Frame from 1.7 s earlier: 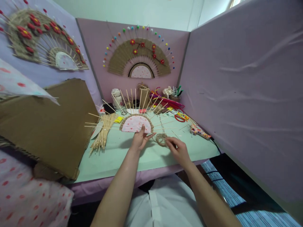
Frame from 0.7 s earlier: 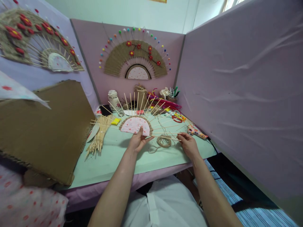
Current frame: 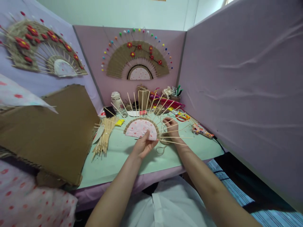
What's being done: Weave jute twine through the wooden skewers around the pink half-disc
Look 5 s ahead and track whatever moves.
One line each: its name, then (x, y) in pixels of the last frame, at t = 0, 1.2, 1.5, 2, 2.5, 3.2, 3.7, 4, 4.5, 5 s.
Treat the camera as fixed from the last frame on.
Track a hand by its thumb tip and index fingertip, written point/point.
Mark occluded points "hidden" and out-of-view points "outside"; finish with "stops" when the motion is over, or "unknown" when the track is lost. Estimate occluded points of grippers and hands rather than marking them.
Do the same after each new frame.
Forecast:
pink half-disc fan with wooden skewers: (142, 129) (145, 121) (145, 122) (145, 123) (145, 121) (141, 128) (140, 123) (141, 120) (143, 115) (143, 117)
small coil of jute twine: (165, 138) hidden hidden hidden hidden hidden hidden hidden (159, 125) (159, 129)
left hand: (150, 131)/(152, 131) (151, 123)/(153, 123) (151, 124)/(153, 124) (151, 124)/(152, 124) (151, 122)/(152, 122) (146, 128)/(147, 131) (145, 122)/(147, 124) (147, 120)/(148, 120) (148, 115)/(149, 115) (147, 118)/(150, 118)
right hand: (164, 120)/(163, 119) (155, 112)/(154, 112) (154, 113)/(154, 113) (153, 114)/(152, 115) (152, 115)/(151, 115) (152, 122)/(151, 123) (151, 121)/(150, 122) (153, 119)/(152, 119) (153, 119)/(150, 113) (151, 119)/(150, 120)

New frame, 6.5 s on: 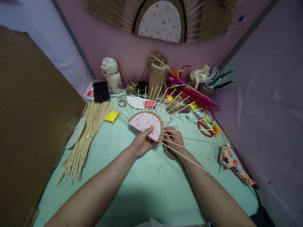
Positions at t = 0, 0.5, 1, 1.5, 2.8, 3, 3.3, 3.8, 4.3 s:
small coil of jute twine: (169, 151) (170, 152) (172, 150) (184, 145) (184, 143) (176, 132) (175, 131) (183, 135) (187, 135)
left hand: (154, 128)/(156, 127) (156, 130)/(160, 129) (153, 129)/(158, 128) (151, 126)/(155, 125) (157, 134)/(163, 134) (155, 132)/(161, 132) stops
right hand: (164, 132)/(159, 131) (166, 129)/(163, 129) (178, 127)/(176, 127) (201, 137)/(200, 136) (178, 120)/(178, 120) (175, 117)/(175, 117) (173, 122)/(172, 121) (168, 139)/(164, 134) (167, 136)/(167, 136)

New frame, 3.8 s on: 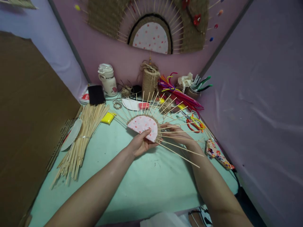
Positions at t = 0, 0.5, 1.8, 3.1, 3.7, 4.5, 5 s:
pink half-disc fan with wooden skewers: (143, 127) (144, 126) (143, 127) (142, 126) (145, 130) (147, 133) (149, 136)
small coil of jute twine: (174, 129) (178, 130) (184, 136) (185, 142) (180, 137) (177, 135) (175, 135)
left hand: (151, 130)/(156, 130) (151, 130)/(156, 130) (152, 132)/(155, 130) (152, 133)/(157, 130) (156, 138)/(159, 136) (161, 142)/(163, 136) (163, 145)/(164, 140)
right hand: (162, 134)/(158, 130) (161, 132)/(161, 132) (163, 131)/(161, 131) (164, 130)/(163, 130) (167, 132)/(165, 131) (169, 131)/(168, 132) (166, 133)/(166, 133)

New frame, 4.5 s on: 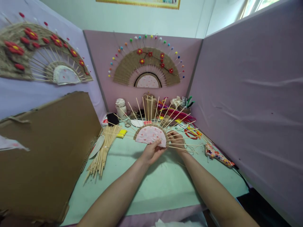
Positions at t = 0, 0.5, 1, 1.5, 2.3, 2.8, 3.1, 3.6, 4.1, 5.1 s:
pink half-disc fan with wooden skewers: (151, 135) (153, 137) (152, 135) (152, 135) (151, 133) (152, 134) (149, 131) (142, 128) (133, 126) (158, 136)
small coil of jute twine: (173, 136) (172, 137) (174, 138) (174, 139) (174, 138) (174, 137) (174, 138) (175, 141) (175, 144) (175, 138)
left hand: (161, 140)/(163, 137) (163, 142)/(163, 139) (161, 139)/(163, 137) (161, 140)/(164, 138) (160, 139)/(160, 137) (161, 140)/(164, 138) (156, 137)/(159, 134) (150, 135)/(153, 132) (140, 131)/(141, 129) (162, 144)/(166, 141)

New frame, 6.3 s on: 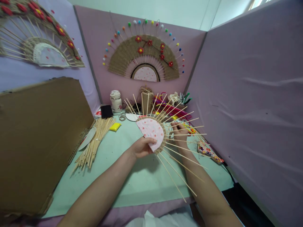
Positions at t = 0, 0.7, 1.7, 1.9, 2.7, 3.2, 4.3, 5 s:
pink half-disc fan with wooden skewers: (151, 131) (138, 123) (136, 122) (136, 123) (155, 134) (154, 134) (149, 130) (134, 130)
small coil of jute twine: (170, 134) (170, 137) (177, 134) (179, 134) (172, 131) (171, 131) (174, 133) (173, 133)
left hand: (157, 142)/(161, 136) (143, 129)/(148, 125) (140, 129)/(143, 125) (140, 130)/(143, 126) (158, 145)/(165, 139) (156, 144)/(163, 135) (152, 141)/(158, 128) (138, 138)/(142, 130)
right hand: (172, 122)/(171, 125) (174, 123)/(176, 125) (179, 122)/(183, 119) (180, 122)/(183, 120) (171, 124)/(172, 124) (171, 124)/(172, 124) (176, 121)/(178, 120) (174, 124)/(175, 121)

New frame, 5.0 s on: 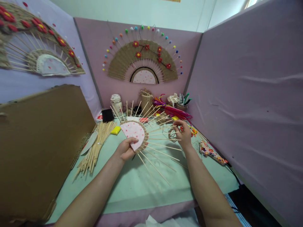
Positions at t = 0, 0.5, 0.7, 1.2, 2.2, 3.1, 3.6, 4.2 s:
pink half-disc fan with wooden skewers: (134, 133) (136, 135) (137, 135) (149, 144) (141, 141) (144, 143) (138, 139) (141, 141)
small coil of jute twine: (173, 134) (175, 132) (177, 133) (165, 134) (162, 137) (165, 135) (173, 135) (179, 130)
left hand: (138, 141)/(143, 132) (139, 143)/(144, 134) (140, 144)/(146, 136) (149, 155)/(159, 146) (141, 147)/(150, 138) (144, 152)/(154, 140) (138, 146)/(148, 134) (141, 148)/(151, 137)
right hand: (174, 125)/(175, 122) (178, 124)/(177, 121) (177, 123)/(178, 121) (162, 128)/(162, 128) (160, 130)/(160, 130) (166, 127)/(165, 127) (176, 125)/(177, 120) (183, 124)/(182, 121)

